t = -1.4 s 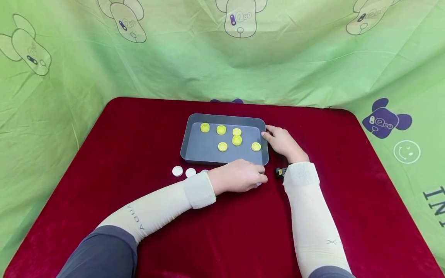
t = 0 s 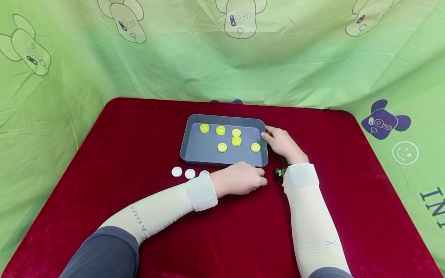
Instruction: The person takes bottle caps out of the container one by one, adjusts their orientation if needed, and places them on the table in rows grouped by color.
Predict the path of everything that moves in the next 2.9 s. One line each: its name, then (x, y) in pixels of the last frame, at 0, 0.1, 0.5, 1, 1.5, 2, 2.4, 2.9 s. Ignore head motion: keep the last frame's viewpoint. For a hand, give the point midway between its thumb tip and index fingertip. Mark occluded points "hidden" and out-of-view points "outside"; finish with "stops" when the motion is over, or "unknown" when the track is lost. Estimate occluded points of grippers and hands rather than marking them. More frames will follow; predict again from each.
left hand: (261, 188) (261, 188) (262, 184) (245, 172) (227, 153) (218, 139) (215, 131) unknown

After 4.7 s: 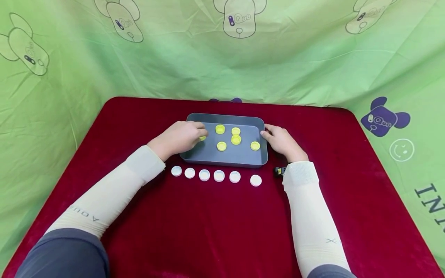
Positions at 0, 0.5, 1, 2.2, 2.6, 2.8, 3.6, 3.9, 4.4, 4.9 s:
yellow bottle cap: (202, 138) (200, 147) (192, 160) (180, 181) (176, 185) (175, 187) (174, 192) stops
left hand: (207, 138) (203, 146) (195, 160) (185, 183) (182, 188) (181, 189) (179, 193) (178, 192) (176, 182) (183, 172)

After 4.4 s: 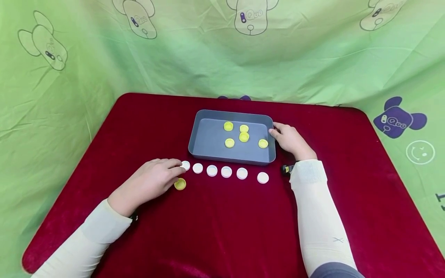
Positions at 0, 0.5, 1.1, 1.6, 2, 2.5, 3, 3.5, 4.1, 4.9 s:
left hand: (184, 176) (192, 166) (198, 146) (206, 137) (211, 133) (217, 130) (221, 126) (227, 125) (232, 124) (235, 125)

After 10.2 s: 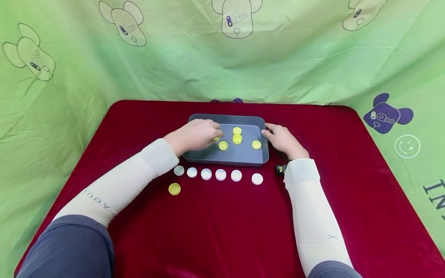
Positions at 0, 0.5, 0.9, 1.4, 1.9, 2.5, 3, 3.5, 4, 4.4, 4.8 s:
yellow bottle cap: (216, 139) (213, 143) (212, 146) (211, 150) (207, 155) (199, 161) (194, 168) (191, 173) (189, 179) (190, 183) (190, 185)
left hand: (222, 140) (220, 145) (218, 147) (216, 151) (212, 156) (204, 163) (200, 171) (198, 176) (196, 182) (196, 186) (196, 189)

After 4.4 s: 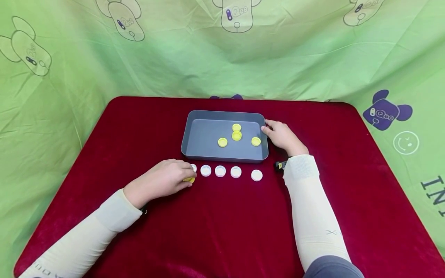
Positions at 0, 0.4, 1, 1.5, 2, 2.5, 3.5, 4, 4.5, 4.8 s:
left hand: (196, 184) (196, 187) (196, 189) (197, 189) (197, 189) (198, 184) (205, 166) (208, 161) (214, 155) (218, 153)

